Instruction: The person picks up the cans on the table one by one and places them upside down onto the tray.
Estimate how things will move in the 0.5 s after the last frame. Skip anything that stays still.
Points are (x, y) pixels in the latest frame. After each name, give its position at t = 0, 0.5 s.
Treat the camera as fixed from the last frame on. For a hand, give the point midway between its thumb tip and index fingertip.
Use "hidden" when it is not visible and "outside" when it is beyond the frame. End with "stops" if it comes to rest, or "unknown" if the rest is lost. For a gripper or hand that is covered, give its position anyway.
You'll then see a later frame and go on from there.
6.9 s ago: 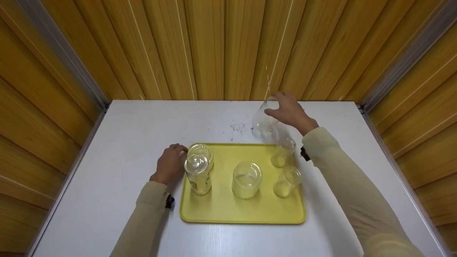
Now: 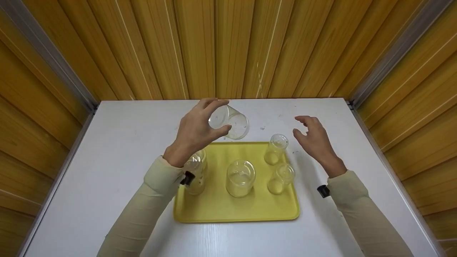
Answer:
right hand: (299, 126) (298, 135)

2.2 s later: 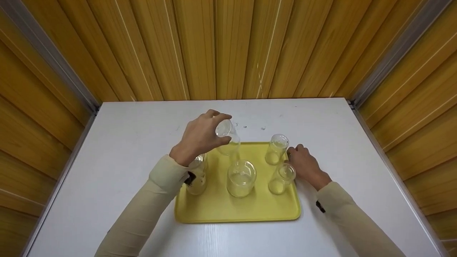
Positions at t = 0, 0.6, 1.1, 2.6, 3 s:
clear plastic can: (226, 136) (226, 139) (228, 141) (233, 145) (235, 145)
left hand: (234, 130) (236, 132) (239, 134) (246, 138) (248, 137)

